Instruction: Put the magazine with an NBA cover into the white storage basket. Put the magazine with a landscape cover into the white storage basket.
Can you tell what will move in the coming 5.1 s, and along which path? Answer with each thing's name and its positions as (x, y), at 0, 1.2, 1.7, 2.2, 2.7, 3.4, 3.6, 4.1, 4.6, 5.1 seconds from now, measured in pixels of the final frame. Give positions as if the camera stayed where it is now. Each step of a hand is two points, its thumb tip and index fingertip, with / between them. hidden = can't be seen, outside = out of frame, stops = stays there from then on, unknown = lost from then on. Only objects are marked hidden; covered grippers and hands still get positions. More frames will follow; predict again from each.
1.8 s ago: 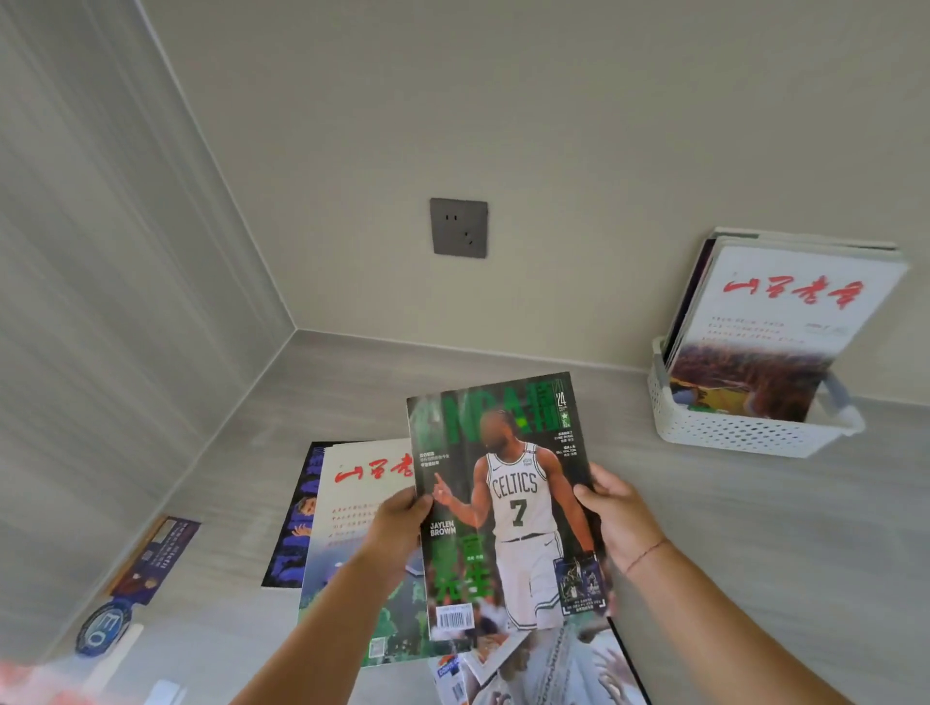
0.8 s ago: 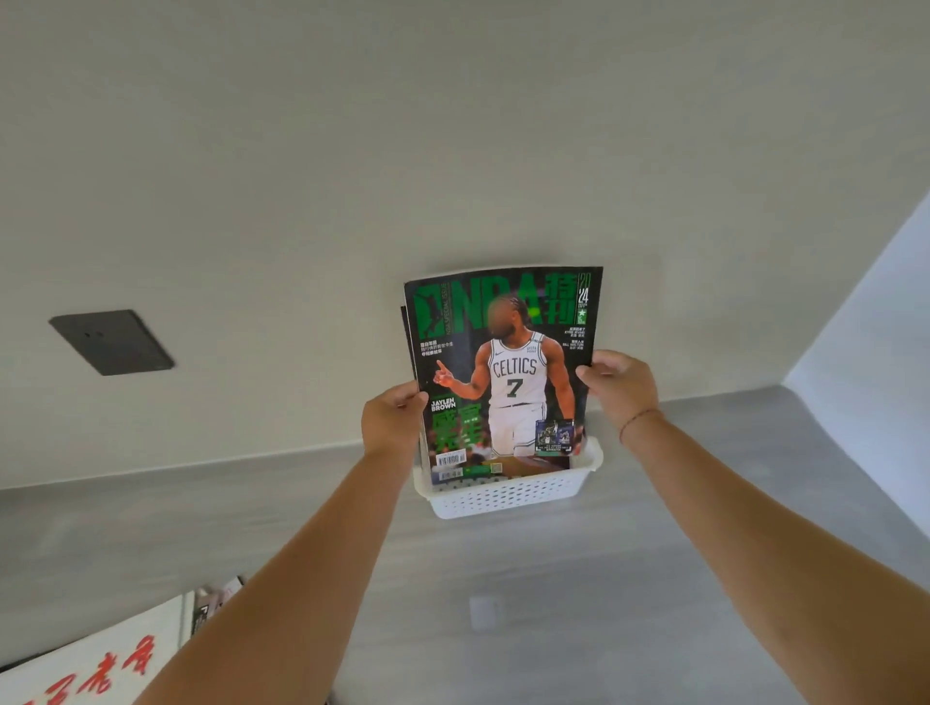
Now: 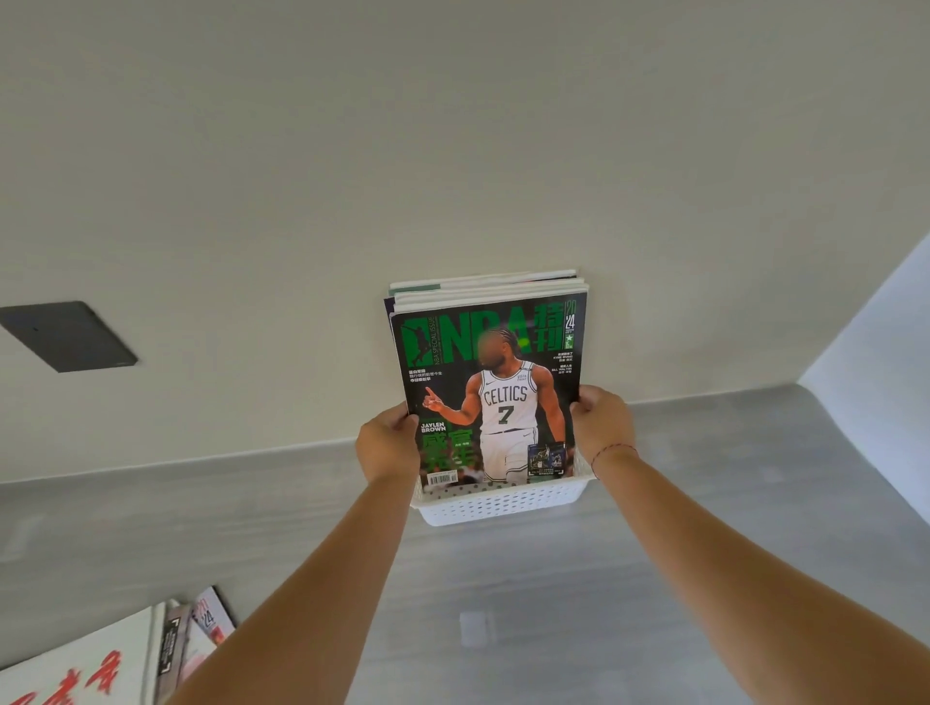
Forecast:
green NBA magazine with Celtics player: (494, 395) (580, 336) (580, 336) (580, 336) (580, 336) (580, 336) (580, 336) hidden hidden hidden
white magazine with green landscape cover: (87, 676) outside outside outside outside (438, 390) (483, 342) (493, 398) stops
left hand: (405, 417)/(420, 406) outside outside outside outside (309, 444)/(315, 423) (372, 383)/(374, 368) (417, 418)/(416, 412) (410, 417)/(419, 395) (429, 419)/(417, 383)
right hand: (583, 401)/(565, 404) outside outside outside outside (520, 445)/(509, 437) (572, 391)/(558, 382) (577, 428)/(560, 428) (565, 415)/(594, 369) (551, 421)/(564, 372)

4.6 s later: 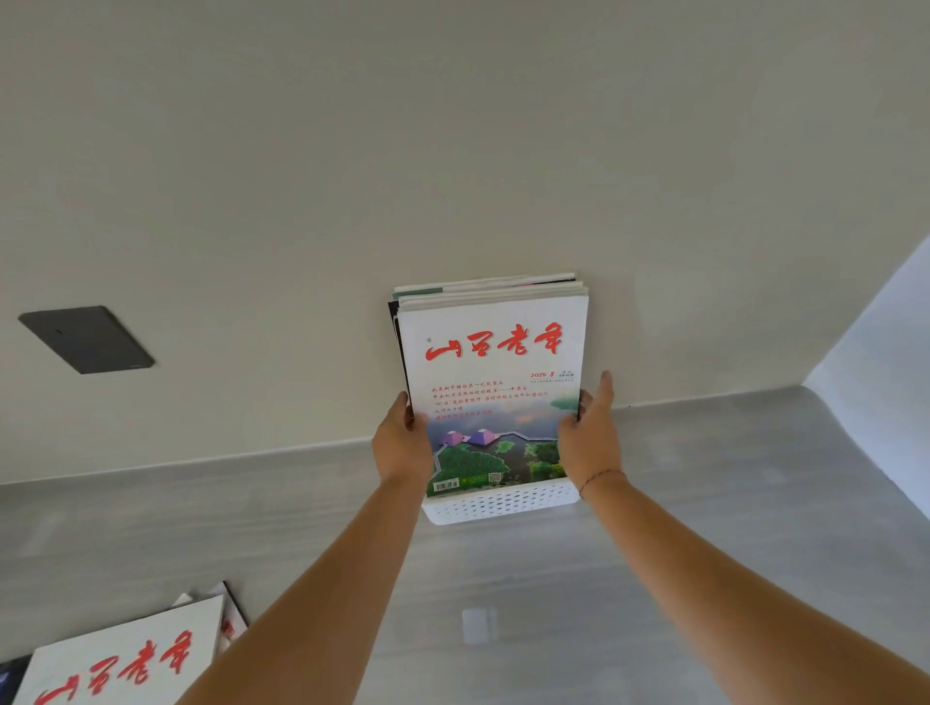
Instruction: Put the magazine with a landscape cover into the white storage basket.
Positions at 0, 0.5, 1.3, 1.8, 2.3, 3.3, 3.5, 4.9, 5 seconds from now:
white magazine with autumn forest cover: (119, 666) (119, 666) outside outside (283, 628) (508, 366) (504, 395) (523, 378) (523, 378)
left hand: (414, 417)/(423, 396) (433, 419)/(421, 384) outside outside outside (426, 400)/(429, 387) (430, 416)/(424, 409) (243, 613)/(250, 609) (160, 691)/(172, 682)
right hand: (566, 415)/(595, 370) (552, 421)/(565, 373) outside outside (282, 689)/(274, 679) (582, 382)/(582, 384) (576, 407)/(577, 410) (368, 593)/(372, 585) (295, 661)/(299, 653)

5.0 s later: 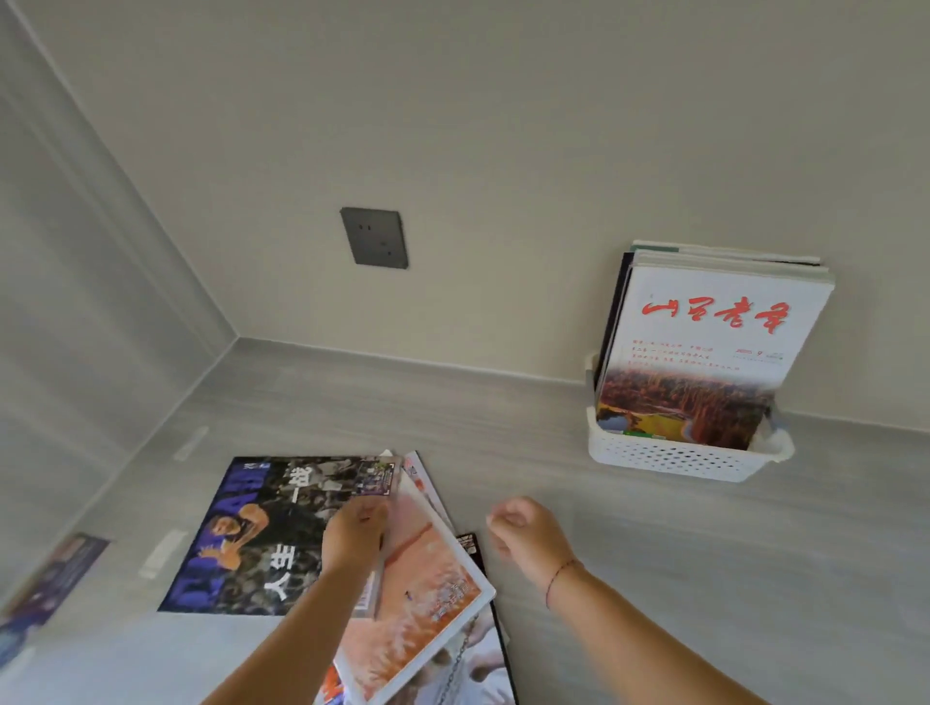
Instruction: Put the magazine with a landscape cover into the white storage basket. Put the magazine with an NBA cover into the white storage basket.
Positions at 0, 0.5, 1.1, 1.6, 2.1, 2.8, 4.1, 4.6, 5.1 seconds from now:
dark NBA magazine with purple title: (283, 533) (318, 527) (322, 514) (322, 515) (320, 516) (547, 379) (688, 368) (706, 366) (812, 332)
left hand: (382, 507)/(385, 505) (247, 603)/(246, 621) (262, 572)/(270, 572) (251, 559)/(244, 579) (253, 564)/(252, 565) (469, 405)/(477, 390) (612, 369)/(612, 351) (624, 385)/(577, 356) (388, 536)/(359, 521)
right hand: (490, 517)/(490, 514) (360, 562)/(379, 545) (363, 533)/(374, 514) (314, 479)/(343, 437) (333, 475)/(334, 465) (624, 418)/(619, 414) (751, 400)/(764, 374) (744, 404)/(793, 377) (476, 524)/(495, 492)

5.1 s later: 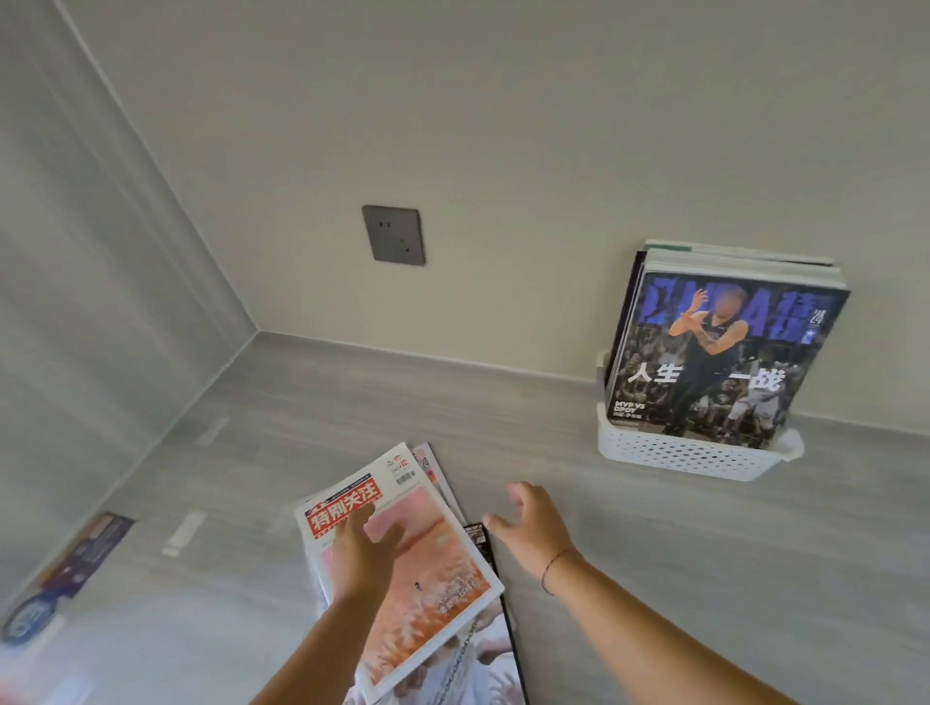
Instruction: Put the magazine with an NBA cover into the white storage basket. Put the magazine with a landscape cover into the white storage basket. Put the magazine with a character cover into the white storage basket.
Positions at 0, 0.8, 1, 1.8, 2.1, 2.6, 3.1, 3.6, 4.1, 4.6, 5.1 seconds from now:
small magazine with pink-orange landscape cover: (400, 567) (362, 565) (381, 518) (701, 334) (712, 352) (701, 371) stops
magazine with girl and reaching hands cover: (465, 654) (465, 654) (465, 654) (465, 654) (465, 654) (465, 654) (465, 654) (465, 654) (438, 657) (438, 675) (460, 585)
left hand: (401, 522)/(373, 508) (305, 558)/(306, 552) (330, 515)/(334, 505) (624, 334)/(631, 334) (641, 348)/(644, 344) (630, 364)/(612, 352) (622, 365)/(623, 359) (527, 420)/(518, 413) (352, 587)/(332, 575) (370, 601)/(371, 604) (400, 506)/(408, 503)
right hand: (487, 512)/(505, 483) (409, 568)/(417, 552) (420, 536)/(428, 530) (760, 359)/(756, 364) (771, 372)/(764, 373) (770, 393)/(767, 391) (762, 404)/(758, 405) (656, 433)/(664, 433) (463, 568)/(483, 562) (473, 586)/(477, 571) (521, 573)/(511, 567)

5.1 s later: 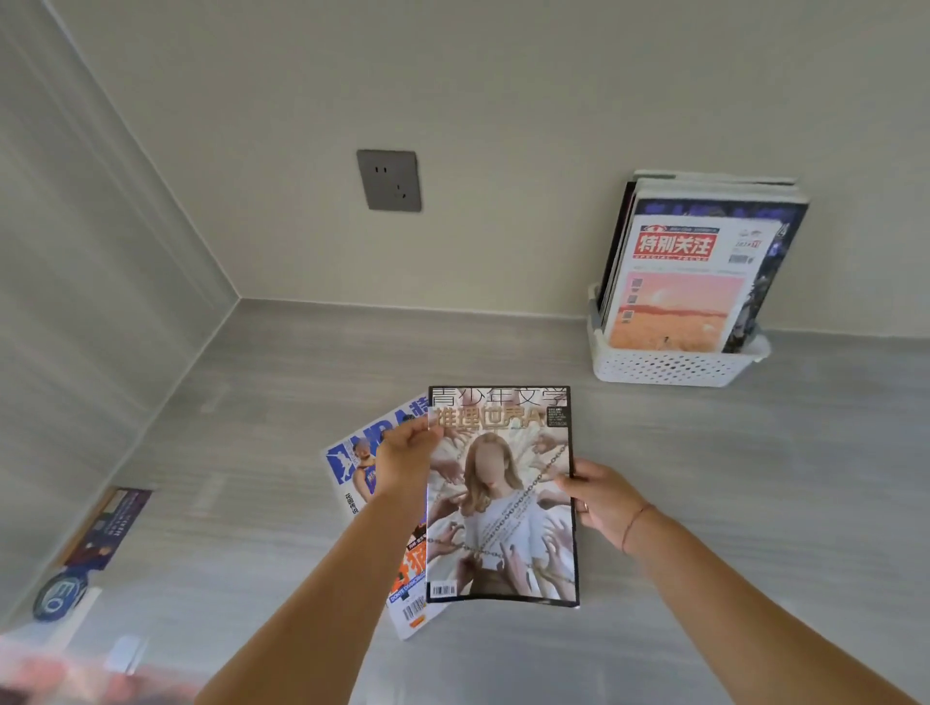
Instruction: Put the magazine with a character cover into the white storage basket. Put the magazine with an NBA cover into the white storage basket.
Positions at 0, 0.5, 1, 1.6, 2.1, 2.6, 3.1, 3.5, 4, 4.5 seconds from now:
magazine with girl and reaching hands cover: (501, 491) (672, 294) (694, 273) (683, 295) (685, 292) (685, 292) (685, 292) (685, 292) hidden hidden
white NBA magazine with three players in blue: (385, 494) (385, 494) (385, 494) (385, 494) (385, 494) (431, 501) (435, 502) (453, 448) (661, 258) (713, 263)
left hand: (438, 431)/(444, 428) (594, 307)/(617, 296) (629, 281)/(642, 271) (621, 309)/(635, 289) (575, 343)/(544, 328) (369, 515)/(349, 509) (364, 515)/(368, 515) (402, 482)/(386, 482) (574, 290)/(592, 275) (634, 273)/(650, 261)
right hand: (551, 477)/(542, 473) (710, 309)/(707, 305) (737, 282)/(728, 278) (738, 322)/(728, 310) (697, 345)/(705, 324) (499, 480)/(507, 471) (494, 478)/(489, 478) (523, 454)/(507, 434) (719, 303)/(717, 305) (759, 305)/(753, 306)

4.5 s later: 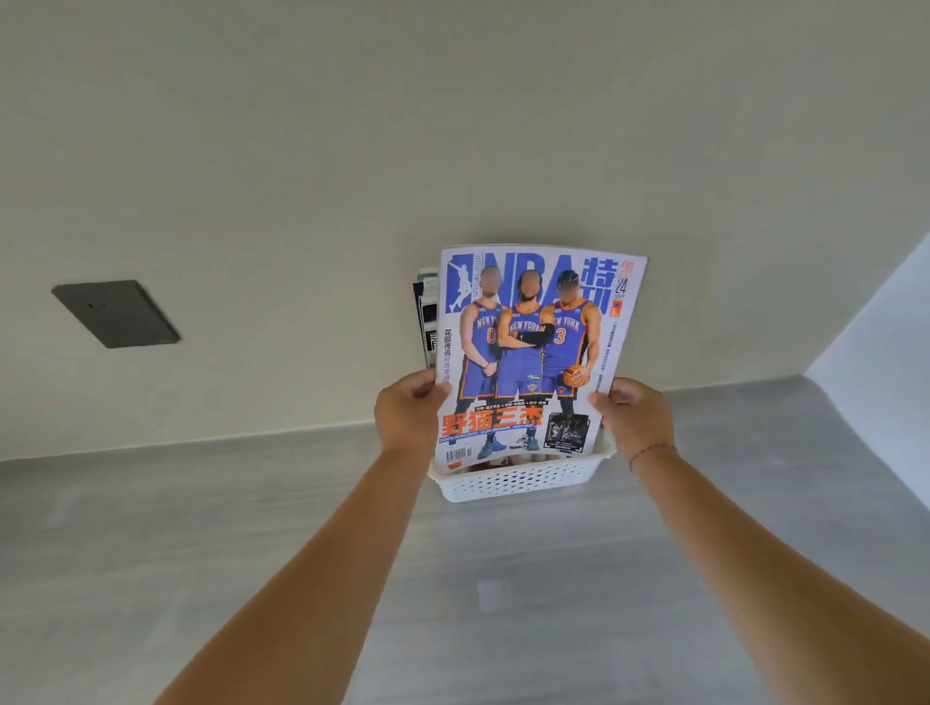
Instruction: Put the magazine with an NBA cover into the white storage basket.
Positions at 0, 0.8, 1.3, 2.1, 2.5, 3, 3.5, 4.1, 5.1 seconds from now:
white NBA magazine with three players in blue: (530, 360) (524, 379) (535, 370) (532, 372) (538, 366) (561, 393) (708, 484) outside outside
white storage basket with magazines: (520, 477) (520, 477) (520, 477) (521, 477) (525, 477) (537, 510) (596, 569) outside outside
left hand: (444, 386)/(455, 373) (454, 412)/(435, 373) (453, 319)/(453, 319) (465, 411)/(455, 419) (471, 404)/(453, 386) (478, 418)/(466, 393) (536, 447)/(530, 413) (831, 555)/(825, 507) outside
right hand: (593, 396)/(589, 396) (570, 409)/(582, 369) (569, 332)/(571, 312) (568, 384)/(567, 386) (559, 386)/(562, 360) (574, 398)/(576, 378) (659, 456)/(665, 436) outside outside

